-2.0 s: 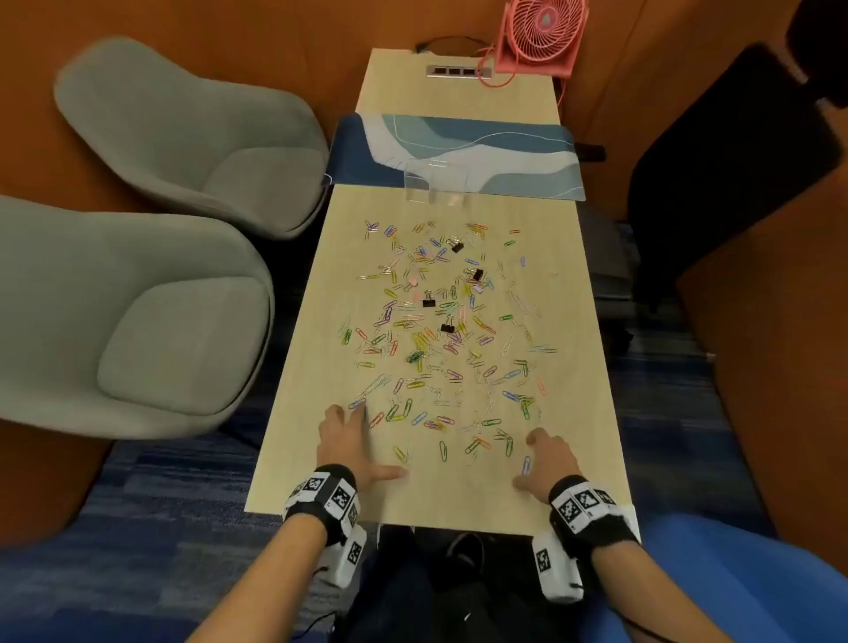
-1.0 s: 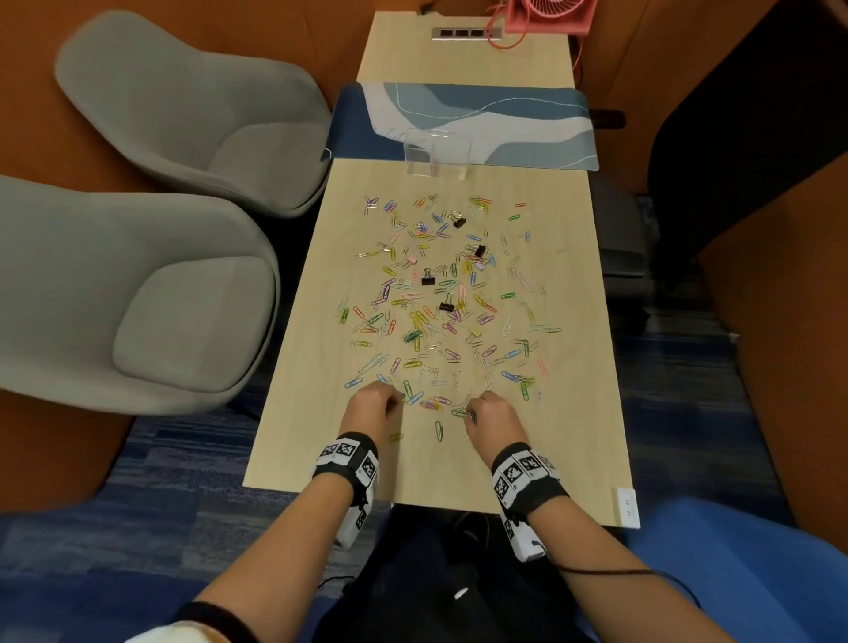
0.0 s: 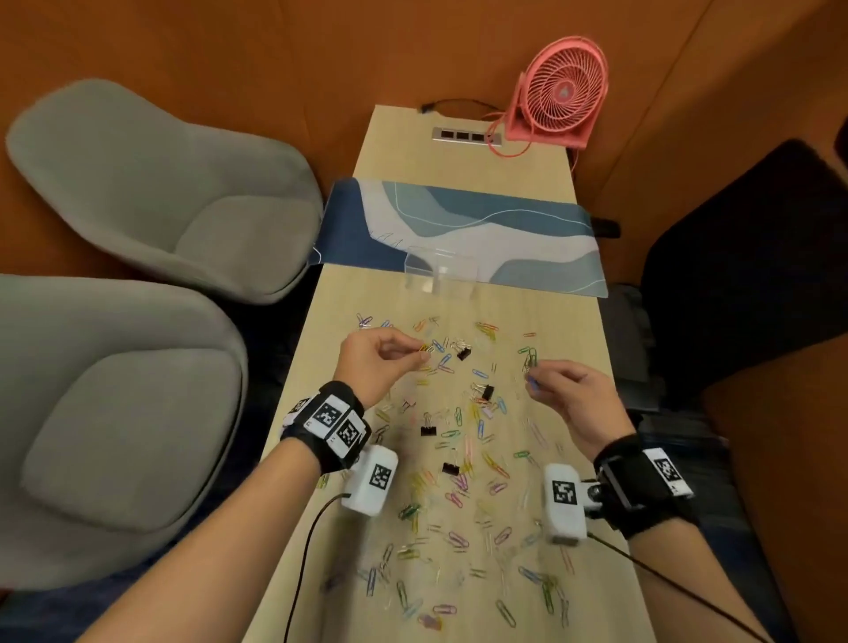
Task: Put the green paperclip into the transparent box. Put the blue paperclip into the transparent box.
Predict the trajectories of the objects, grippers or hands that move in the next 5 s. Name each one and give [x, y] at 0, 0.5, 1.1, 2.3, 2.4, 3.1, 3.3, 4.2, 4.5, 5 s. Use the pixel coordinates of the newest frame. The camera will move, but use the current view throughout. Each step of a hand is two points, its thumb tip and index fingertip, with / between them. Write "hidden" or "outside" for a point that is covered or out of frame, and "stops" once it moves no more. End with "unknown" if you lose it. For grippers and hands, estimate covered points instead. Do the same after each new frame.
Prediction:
bunch of green and blue paperclips: [530, 363] [495, 243] [454, 260] hidden hidden hidden hidden hidden hidden hidden
small bunch of colored paperclips: [425, 347] [454, 253] [435, 257] hidden hidden hidden hidden hidden hidden hidden
bunch of blue and green paperclips: hidden hidden hidden hidden hidden hidden [399, 548] [404, 516] [401, 478] [436, 269]
small bunch of colored paperclips: hidden hidden hidden hidden hidden hidden hidden hidden [466, 522] [485, 318]
left hand: [426, 359]/[420, 352] [453, 257]/[453, 255] [437, 257]/[441, 253] [360, 602]/[342, 558] [378, 622]/[354, 568] [416, 629]/[407, 559] [417, 603]/[419, 575] [396, 541]/[403, 527] [395, 494]/[404, 479] [434, 277]/[434, 263]
right hand: [535, 375]/[531, 369] [498, 254]/[500, 248] [465, 257]/[457, 262] outside outside [455, 613]/[457, 606] [494, 619]/[495, 590] [467, 554]/[459, 560] [469, 535]/[472, 527] [494, 319]/[486, 316]

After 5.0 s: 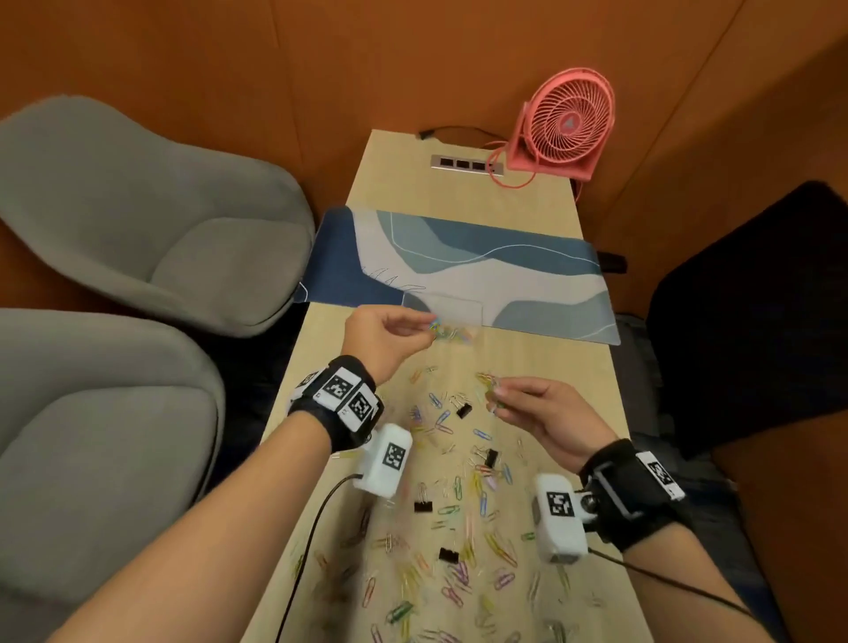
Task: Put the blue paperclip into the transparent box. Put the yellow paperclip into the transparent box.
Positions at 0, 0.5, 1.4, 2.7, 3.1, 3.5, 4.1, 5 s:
bunch of blue and green paperclips: [435, 327] [462, 299] hidden hidden hidden hidden hidden hidden
small bunch of colored paperclips: [492, 390] [478, 286] hidden hidden hidden hidden hidden hidden
small bunch of colored paperclips: hidden hidden hidden hidden hidden hidden [384, 617] [446, 373]
left hand: [433, 338]/[433, 320] [460, 303]/[463, 296] [429, 320]/[436, 315] outside outside/[403, 639] outside [384, 625]/[386, 624] [446, 383]/[441, 376]
right hand: [503, 393]/[493, 387] [480, 293]/[483, 289] [475, 307]/[458, 301] outside outside/[451, 628] outside outside/[443, 635] [510, 374]/[516, 371]

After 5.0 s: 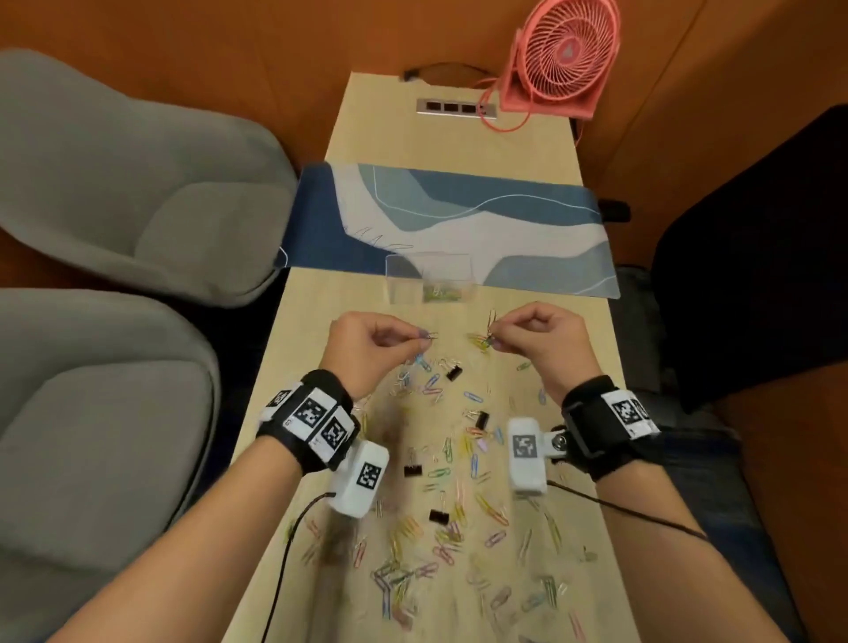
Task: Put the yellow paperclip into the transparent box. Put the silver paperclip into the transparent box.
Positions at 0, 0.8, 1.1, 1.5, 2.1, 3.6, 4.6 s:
small bunch of colored paperclips: [427, 335] [452, 263] [436, 264] hidden hidden hidden hidden
small bunch of paperclips: [490, 329] [469, 251] [461, 255] [457, 264] hidden hidden hidden
left hand: [426, 346]/[421, 339] [450, 265]/[453, 261] [443, 263]/[450, 259] [435, 261]/[449, 256] [382, 312]/[394, 301] outside/[427, 594] [408, 591]/[409, 588]
right hand: [495, 334]/[502, 330] [476, 249]/[479, 248] [463, 258]/[464, 258] [463, 258]/[461, 260] [459, 267]/[455, 265] [497, 634]/[484, 606] [476, 622]/[465, 600]

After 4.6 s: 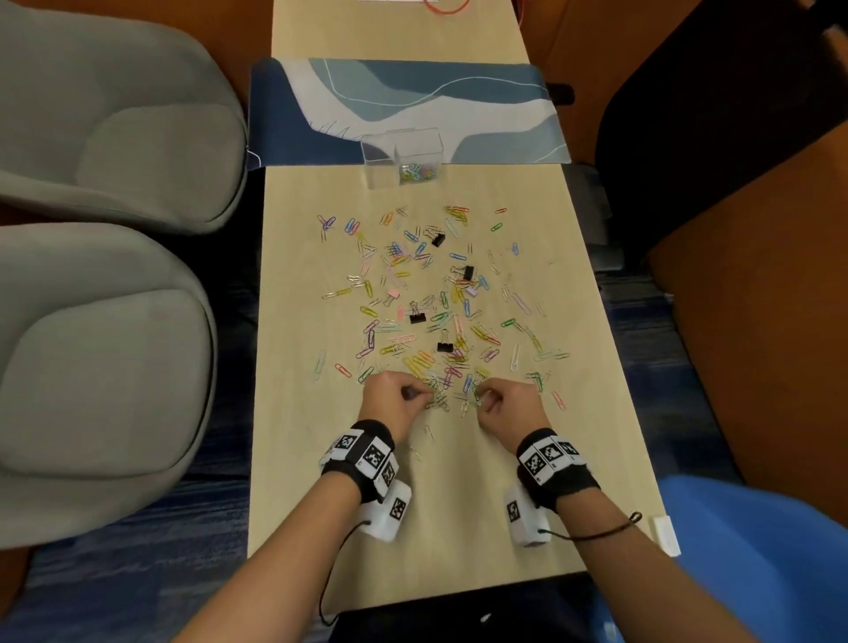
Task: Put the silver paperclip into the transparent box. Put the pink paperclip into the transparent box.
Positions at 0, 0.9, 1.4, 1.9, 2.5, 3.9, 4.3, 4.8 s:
small bunch of silver paperclips: hidden hidden [418, 375] [430, 210] [433, 120] hidden hidden hidden
small bunch of silver paperclips: hidden hidden [447, 368] [494, 199] [469, 93] hidden hidden hidden
left hand: [432, 397]/[433, 394] [410, 402]/[412, 398] [416, 382]/[413, 378] [427, 217]/[423, 213] [429, 126]/[431, 121] [401, 244]/[412, 234] [358, 384]/[359, 362] [437, 421]/[424, 375]
right hand: [487, 412]/[476, 400] [444, 397]/[448, 375] [456, 379]/[455, 381] [495, 205]/[494, 207] [469, 94]/[467, 99] [459, 201]/[450, 200] [509, 416]/[510, 407] [483, 443]/[487, 423]

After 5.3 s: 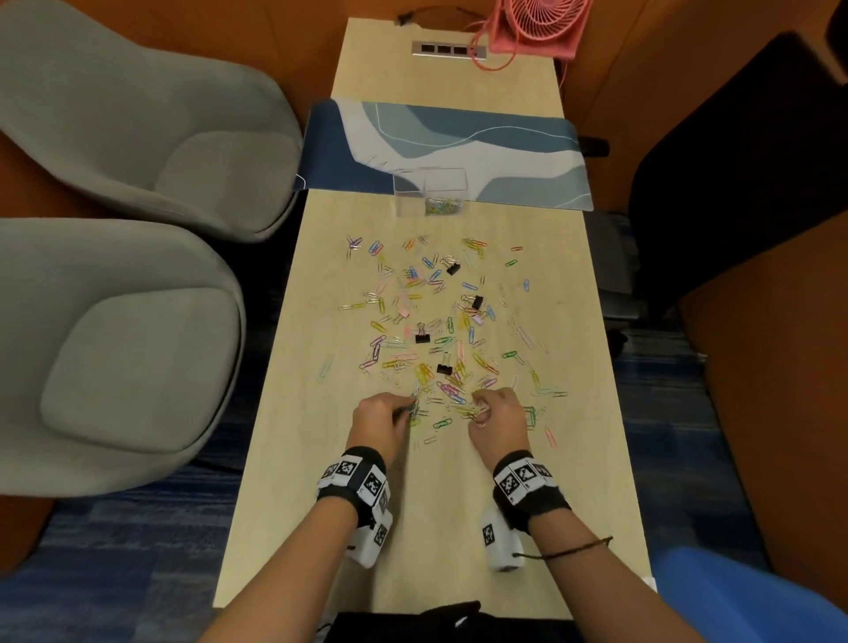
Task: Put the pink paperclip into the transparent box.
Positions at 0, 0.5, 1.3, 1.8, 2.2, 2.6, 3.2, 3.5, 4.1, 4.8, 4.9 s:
small bunch of blue and silver paperclips: hidden [396, 406] [371, 404] [394, 382] [418, 256] [441, 162] [444, 176] [435, 174] [433, 170] hidden hidden
bunch of green and pink paperclips: hidden hidden hidden hidden [473, 257] [482, 168] [466, 167] [448, 174] hidden hidden hidden
left hand: [408, 413]/[415, 401] [395, 410]/[399, 401] [368, 408]/[371, 401] [393, 386]/[392, 377] [414, 263]/[411, 254] [437, 163]/[436, 156] [445, 178]/[447, 169] [435, 178]/[440, 166] [441, 168]/[441, 161] [397, 343]/[394, 331] [387, 368]/[383, 347]
right hand: [479, 427]/[472, 400] [415, 443]/[425, 392] [423, 427]/[410, 419] [439, 382]/[437, 384] [483, 251]/[482, 251] [491, 164]/[494, 165] [471, 165]/[473, 163] [453, 168]/[451, 164] [459, 174]/[450, 172] [455, 390]/[460, 385] [431, 418]/[433, 402]

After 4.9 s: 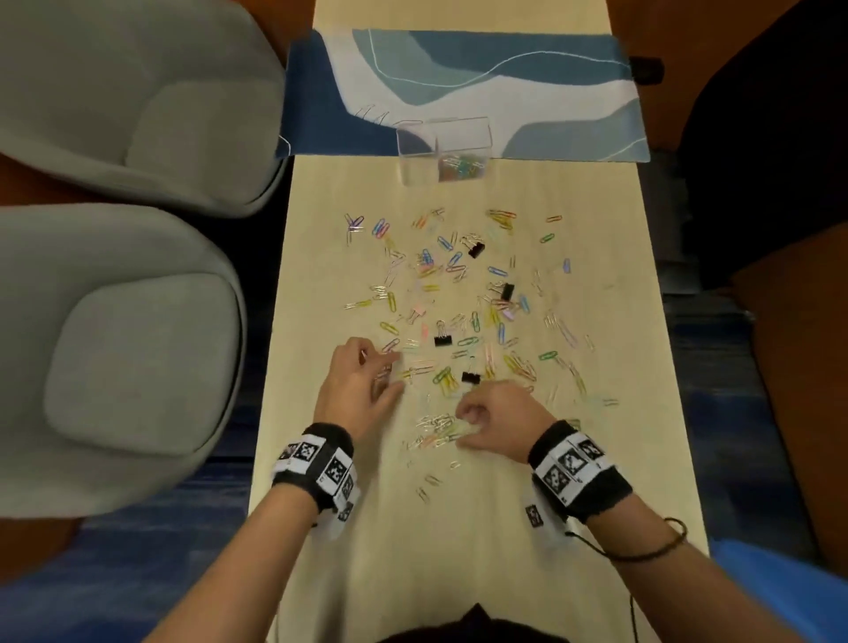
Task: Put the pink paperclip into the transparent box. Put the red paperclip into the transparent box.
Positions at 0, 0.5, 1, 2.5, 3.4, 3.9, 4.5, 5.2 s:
small bunch of paperclips: hidden hidden hidden [446, 349] [466, 110] [464, 131] hidden hidden
bunch of silver and red paperclips: hidden hidden hidden [493, 368] [502, 92] [488, 119] hidden hidden
left hand: [402, 384]/[396, 356] [435, 488]/[423, 416] [423, 464]/[420, 455] [444, 361]/[442, 353] [460, 117]/[460, 111] [468, 127]/[464, 128] [431, 157]/[433, 143] [393, 395]/[420, 371]
right hand: [458, 444]/[459, 423] [469, 475]/[469, 427] [449, 479]/[450, 452] [494, 365]/[492, 367] [505, 90]/[502, 96] [489, 118]/[490, 123] [470, 127]/[473, 138] [547, 418]/[548, 413]

